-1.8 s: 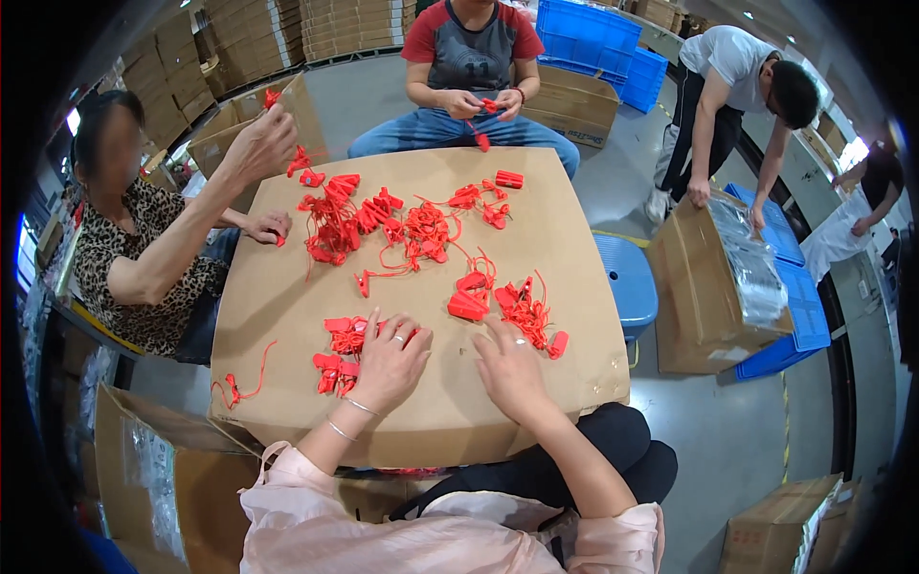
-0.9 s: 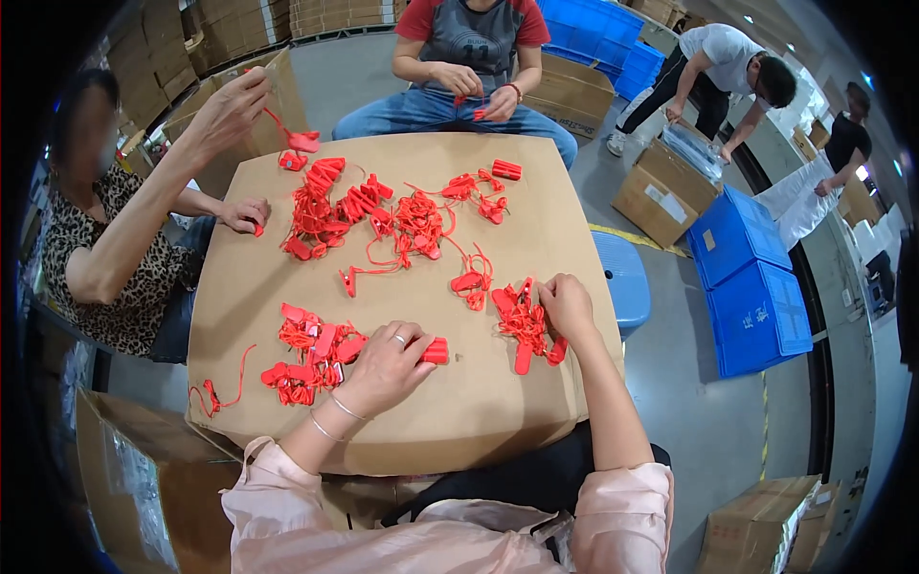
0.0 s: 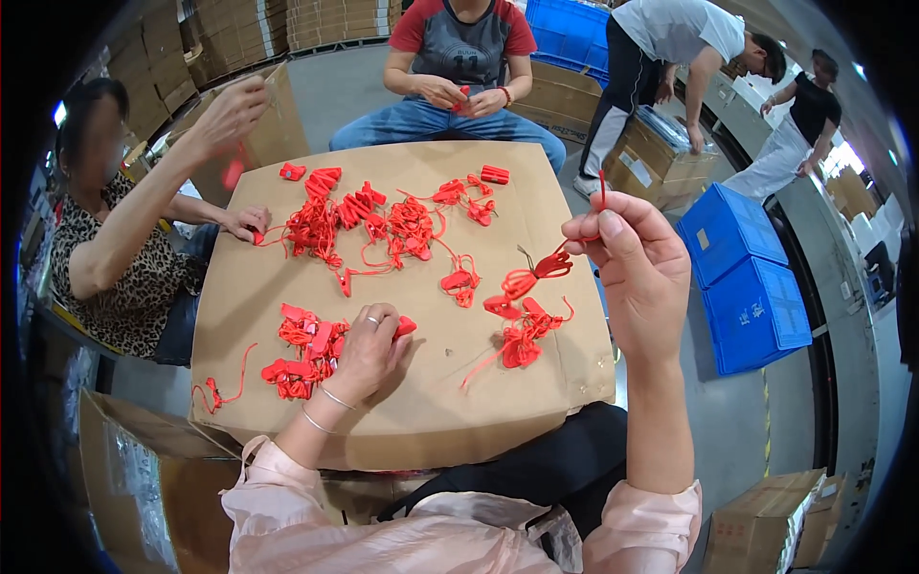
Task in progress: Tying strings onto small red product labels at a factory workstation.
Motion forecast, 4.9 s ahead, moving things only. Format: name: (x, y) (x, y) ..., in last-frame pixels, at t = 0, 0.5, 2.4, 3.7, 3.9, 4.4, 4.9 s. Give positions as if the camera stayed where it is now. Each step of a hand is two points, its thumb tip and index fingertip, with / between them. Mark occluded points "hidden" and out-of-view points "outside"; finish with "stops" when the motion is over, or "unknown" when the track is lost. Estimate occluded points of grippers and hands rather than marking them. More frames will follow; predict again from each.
red rectangular label: (404, 326) (430, 363) (445, 379) (446, 373) (450, 374) (463, 384) (459, 389)
red string with plastic tag: (534, 273) (472, 379) (480, 387) (487, 383) (490, 385) stops
left hand: (408, 333)/(402, 321) (430, 369)/(441, 352) (446, 382)/(454, 372) (437, 380)/(441, 365) (438, 379)/(441, 365) (451, 386)/(455, 378) (451, 388)/(460, 369)
right hand: (612, 215)/(594, 197) (466, 359)/(464, 354) (467, 385)/(468, 378) (477, 378)/(481, 372) (475, 381)/(478, 376) (474, 378)/(478, 373) (471, 386)/(473, 381)

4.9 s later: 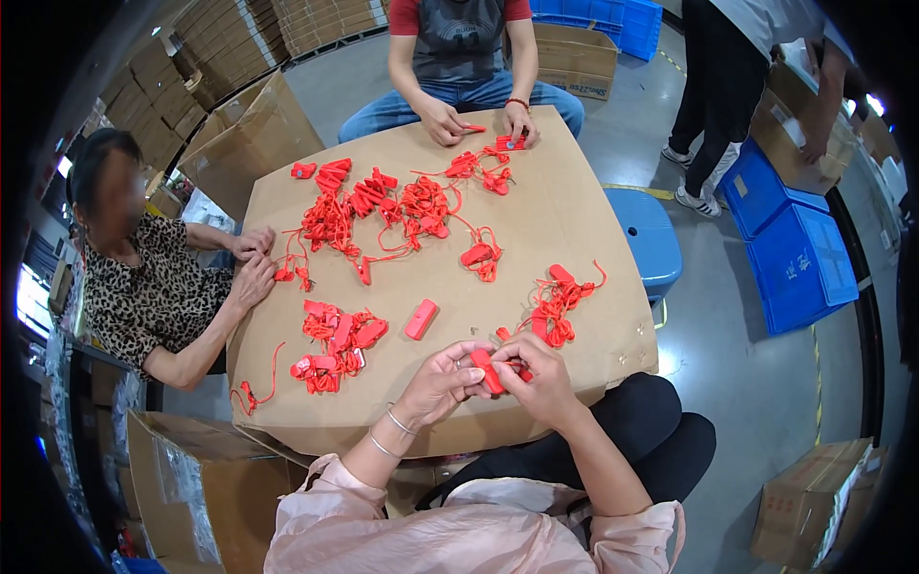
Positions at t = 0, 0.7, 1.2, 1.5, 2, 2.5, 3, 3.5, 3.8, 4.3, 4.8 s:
red rectangular label: (487, 370) (480, 360) (481, 360) (481, 360) (482, 357) (485, 358) (491, 359) (496, 359) (506, 360) (505, 358) (494, 357)

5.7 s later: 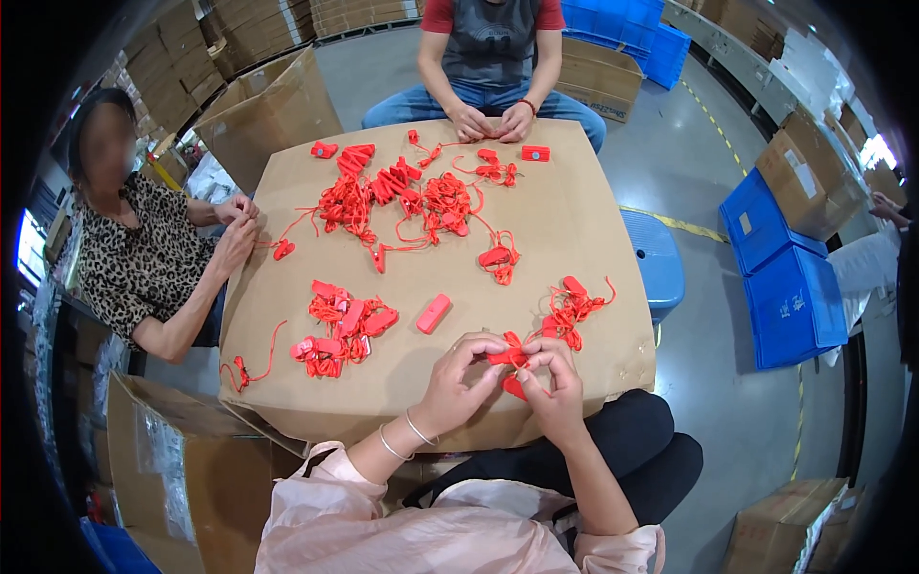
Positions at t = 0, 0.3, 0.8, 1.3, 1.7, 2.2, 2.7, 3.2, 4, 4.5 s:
red rectangular label: (504, 357) (490, 357) (448, 329) (387, 301) (371, 291) (370, 287) (383, 288) (445, 300) (520, 329) (518, 320)
red string with plastic tag: (515, 385) (522, 385) (462, 345) (418, 316) (407, 317) (405, 314) (416, 315) (441, 337) (490, 359) (474, 346)
left hand: (499, 368)/(500, 347) (490, 371)/(480, 341) (448, 345)/(422, 307) (389, 311)/(370, 284) (375, 300)/(356, 279) (372, 297)/(356, 276) (384, 294)/(369, 274) (437, 298)/(446, 278) (510, 334)/(511, 328) (493, 303)/(492, 315)
right hand: (524, 371)/(529, 369) (509, 375)/(515, 371) (470, 345)/(472, 340) (409, 317)/(409, 309) (388, 310)/(389, 304) (387, 308)/(386, 301) (399, 308)/(400, 301) (457, 321)/(463, 315) (560, 305)/(560, 305) (548, 315)/(547, 313)

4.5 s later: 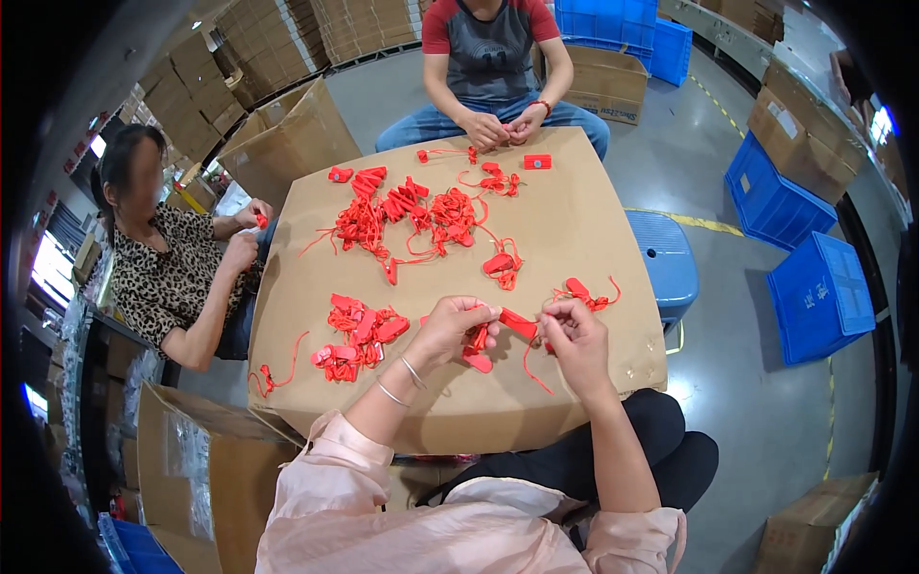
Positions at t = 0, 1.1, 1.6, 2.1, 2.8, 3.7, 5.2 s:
red string with plastic tag: (477, 350) (510, 355) (520, 350) (526, 354) (507, 367) (510, 362) (517, 348)
left hand: (494, 309)/(494, 320) (507, 301)/(521, 307) (531, 316)/(535, 319) (531, 318)/(535, 320) (527, 340)/(527, 339) (535, 327)/(538, 326) (526, 309)/(523, 299)

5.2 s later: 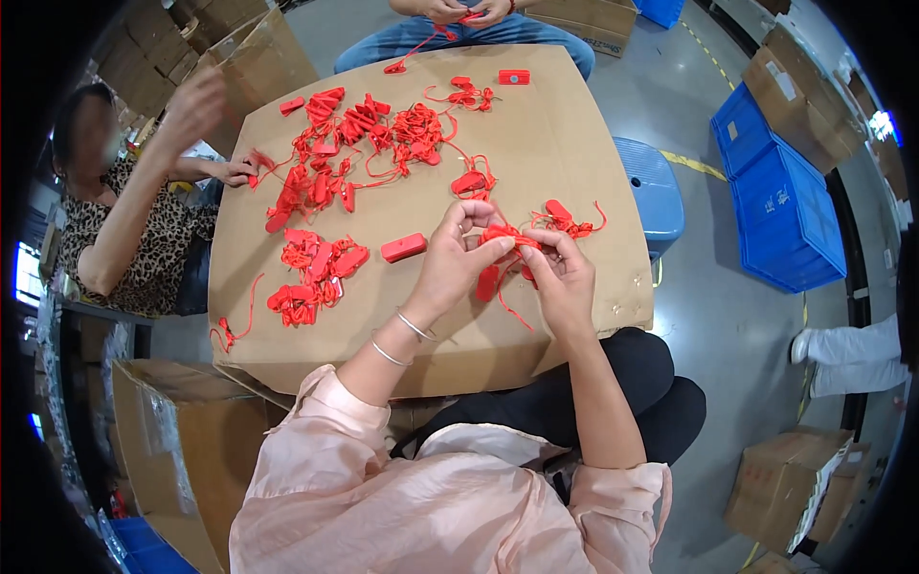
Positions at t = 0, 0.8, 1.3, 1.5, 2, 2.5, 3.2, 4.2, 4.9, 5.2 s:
red rectangular label: (498, 237) (457, 237) (469, 267) (458, 286) (348, 257) hidden hidden hidden hidden hidden
red string with plastic tag: (491, 276) (483, 237) (488, 270) (471, 289) (348, 278) hidden hidden hidden hidden hidden
red rectangular label: (404, 247) (404, 247) (404, 247) (404, 247) (404, 247) (412, 243) (403, 232) (459, 278) stops
red string with plastic tag: (574, 227) (574, 227) (574, 227) (574, 227) (574, 227) (562, 238) (529, 218) (501, 251) (496, 253) (489, 257)
left hand: (502, 231)/(498, 219) (471, 236)/(466, 228) (484, 274)/(483, 260) (468, 295)/(475, 279) (334, 268)/(341, 259) (412, 251)/(404, 237) (415, 235)/(413, 228) (458, 282)/(474, 265) (465, 288)/(480, 270) (465, 290)/(471, 253)
right hand: (526, 249)/(526, 231) (518, 255)/(529, 235) (507, 274)/(512, 263) (502, 277)/(503, 267) (571, 228)/(573, 219) (604, 219)/(613, 222) (586, 148)/(579, 141) (486, 281)/(491, 272) (486, 285)/(489, 279) (480, 286)/(482, 280)

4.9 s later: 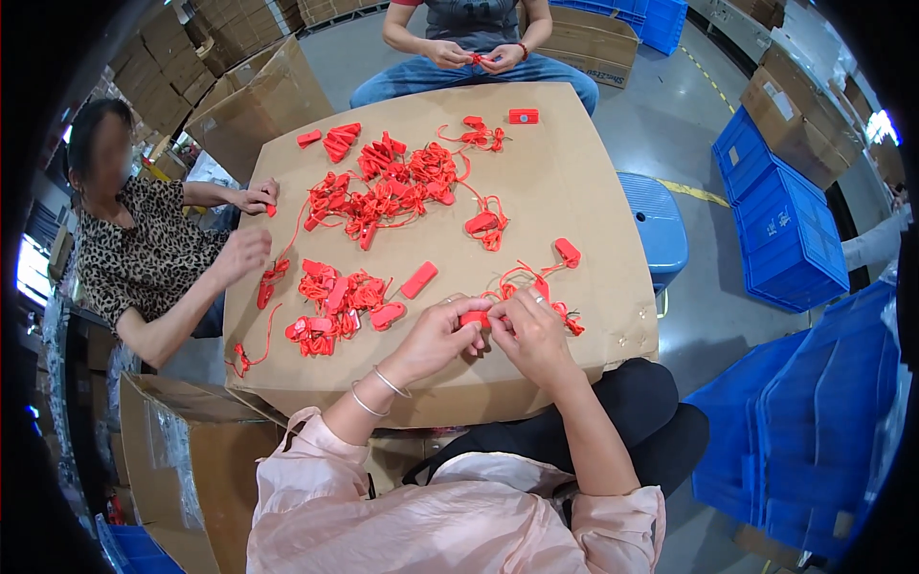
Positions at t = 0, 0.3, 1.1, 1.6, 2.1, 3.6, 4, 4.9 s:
red rectangular label: (475, 319) (471, 320) (523, 281) (539, 290) (515, 293) (537, 306) (535, 309) (525, 316)
red string with plastic tag: (510, 294) (503, 299) (577, 332) (554, 329) (493, 326) (531, 347) (527, 341) (565, 324)
left hand: (478, 326)/(493, 308) (478, 327)/(484, 292) (520, 274)/(531, 245) (518, 274)/(530, 265) (501, 271)/(499, 284) (528, 291)/(531, 288) (525, 297)/(528, 291) (520, 291)/(522, 290)
right hand: (498, 322)/(502, 317) (493, 324)/(495, 318) (577, 279)/(574, 280) (595, 271)/(582, 251) (543, 307)/(535, 297) (547, 293)/(550, 289) (546, 294)/(551, 290) (538, 301)/(539, 294)

